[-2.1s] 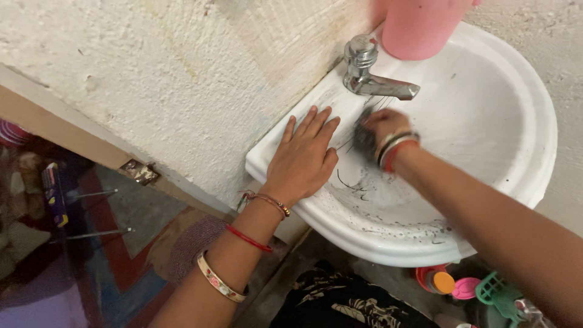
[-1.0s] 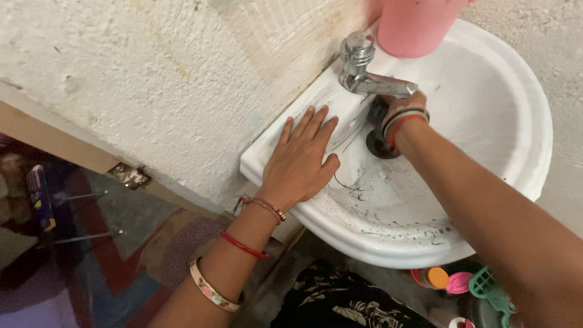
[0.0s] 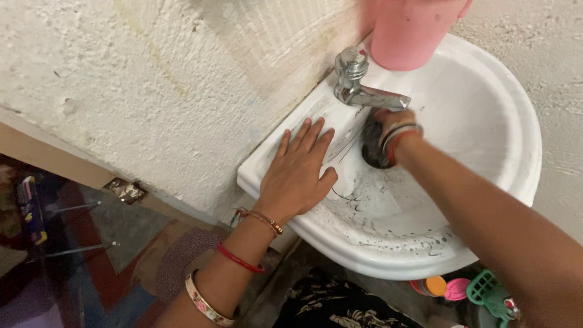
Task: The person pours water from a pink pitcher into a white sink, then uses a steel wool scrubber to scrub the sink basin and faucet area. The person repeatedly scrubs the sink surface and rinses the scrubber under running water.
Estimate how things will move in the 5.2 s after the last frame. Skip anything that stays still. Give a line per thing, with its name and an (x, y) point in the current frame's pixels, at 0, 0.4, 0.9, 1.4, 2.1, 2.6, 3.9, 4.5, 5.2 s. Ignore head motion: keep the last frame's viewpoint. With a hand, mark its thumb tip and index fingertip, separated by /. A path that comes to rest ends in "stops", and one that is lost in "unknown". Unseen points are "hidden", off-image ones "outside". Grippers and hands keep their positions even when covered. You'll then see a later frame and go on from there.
steel wool scrubber: (373, 132) (364, 143) (356, 154) (343, 176) (377, 135) (384, 126) (362, 157) (349, 187) (345, 196)
left hand: (331, 171)/(328, 131) (330, 169)/(327, 131) (326, 166)/(327, 132) (325, 164)/(328, 131) (324, 165)/(327, 132) (324, 166)/(327, 132) (323, 164)/(325, 132) (321, 161)/(325, 132) (319, 159)/(324, 133)
right hand: (374, 116)/(376, 114) (364, 124)/(365, 123) (353, 140)/(356, 136) (337, 158)/(341, 154) (381, 122)/(385, 119) (387, 110)/(393, 113) (352, 150)/(354, 145) (345, 159)/(347, 154) (339, 188)/(336, 184)

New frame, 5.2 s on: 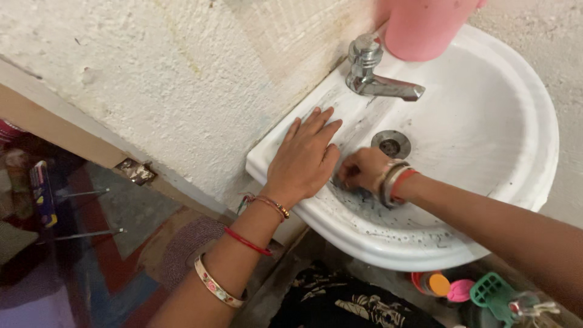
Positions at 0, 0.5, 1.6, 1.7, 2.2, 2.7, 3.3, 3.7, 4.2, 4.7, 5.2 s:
steel wool scrubber: (355, 187) (359, 196) (371, 200) (364, 195) (465, 152) (353, 180) (376, 189) (393, 205) (365, 212) (483, 216) (463, 215)
right hand: (350, 179)/(347, 175) (338, 183)/(338, 175) (361, 194)/(357, 192) (357, 183)/(352, 182) (455, 156)/(458, 154) (349, 176)/(349, 169) (370, 179)/(362, 151) (404, 203)/(381, 198) (367, 214)/(358, 210) (503, 212)/(495, 208) (468, 220)/(460, 209)

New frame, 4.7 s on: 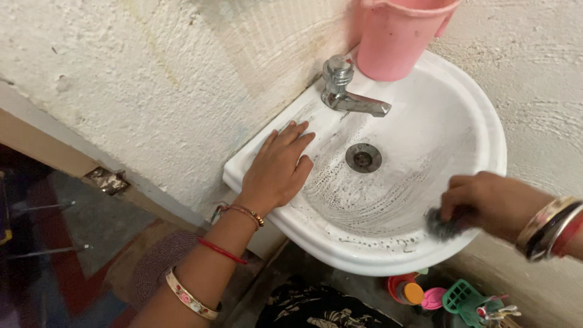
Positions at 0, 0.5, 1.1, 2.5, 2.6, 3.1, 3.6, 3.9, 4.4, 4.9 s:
steel wool scrubber: (443, 223) (424, 222) (418, 227) (413, 237) (463, 219) (418, 222) (474, 155) (474, 174) (434, 75) (486, 143)
left hand: (304, 158)/(310, 135) (306, 159)/(311, 134) (292, 152)/(306, 140) (271, 179)/(291, 162) (293, 181)/(309, 168) (353, 181)/(350, 164) (394, 170)/(391, 133) (397, 141)/(399, 107) (375, 118)/(396, 99) (368, 118)/(400, 98)
right hand: (459, 219)/(452, 216) (429, 227)/(422, 217) (429, 236)/(418, 222) (416, 262)/(403, 248) (459, 239)/(450, 230) (405, 244)/(408, 228) (454, 173)/(462, 154) (471, 185)/(469, 167) (445, 75)/(433, 56) (462, 176)/(449, 149)

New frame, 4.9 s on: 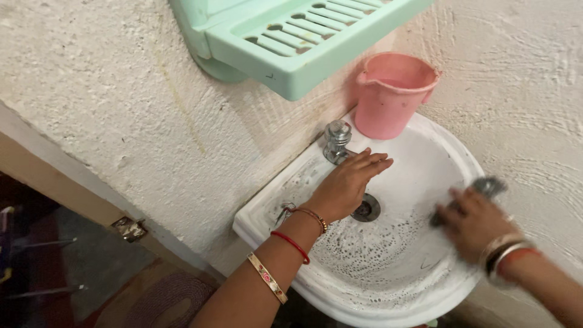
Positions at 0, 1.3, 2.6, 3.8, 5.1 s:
steel wool scrubber: (469, 199) (423, 144) (381, 170) (362, 193) (393, 215)
left hand: (363, 176)/(390, 161) (364, 175)/(395, 155) (360, 178)/(395, 153) (353, 177)/(387, 156) (352, 186)/(383, 163)
right hand: (449, 228)/(437, 202) (398, 160)/(394, 149) (363, 171)/(366, 163) (356, 205)/(356, 203) (354, 206)/(360, 201)

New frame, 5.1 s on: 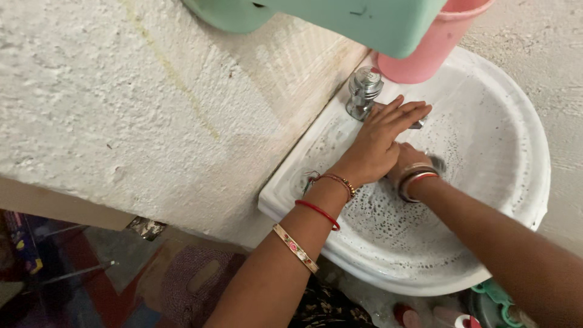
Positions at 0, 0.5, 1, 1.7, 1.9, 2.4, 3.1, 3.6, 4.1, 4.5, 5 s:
steel wool scrubber: (430, 165) (431, 173) (456, 197) (452, 225) (495, 172) (467, 210) (475, 93) (497, 161) (415, 229) (358, 206) (354, 183)
left hand: (389, 141)/(429, 107) (390, 137)/(436, 106) (390, 140)/(435, 104) (388, 140)/(436, 106) (390, 141)/(439, 105) (409, 143)/(434, 102) (406, 149)/(432, 105) (416, 146)/(434, 97) (412, 167)/(414, 118) (367, 170)/(356, 134) (353, 175)/(333, 131)
right hand: (383, 161)/(388, 154) (381, 171)/(390, 156) (454, 202)/(456, 196) (459, 242)/(455, 225) (490, 177)/(494, 165) (482, 228)/(476, 208) (480, 109)/(476, 90) (502, 176)/(504, 160) (421, 247)/(426, 233) (348, 235)/(347, 200) (338, 155)/(336, 119)

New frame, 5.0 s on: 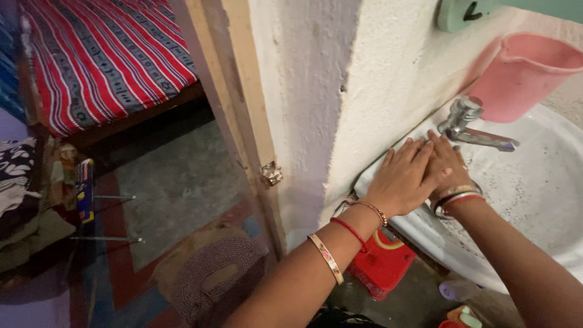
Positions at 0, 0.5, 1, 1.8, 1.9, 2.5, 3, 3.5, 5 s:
steel wool scrubber: (438, 186) (432, 173) (427, 163) (411, 155) (419, 136) (409, 198) (438, 217) (419, 207) (422, 141)
left hand: (447, 173)/(428, 140) (441, 167)/(423, 138) (446, 168)/(421, 136) (412, 147)/(406, 131) (412, 148)/(407, 131) (419, 150)/(410, 136) (428, 152)/(418, 139) (428, 151)/(422, 144) (425, 152)/(412, 134)
right hand: (415, 168)/(419, 139) (407, 189)/(405, 164) (421, 159)/(421, 152) (410, 158)/(410, 154) (421, 140)/(421, 138) (415, 208)/(414, 205) (444, 229)/(443, 224) (425, 212)/(424, 208) (426, 141)/(420, 138)

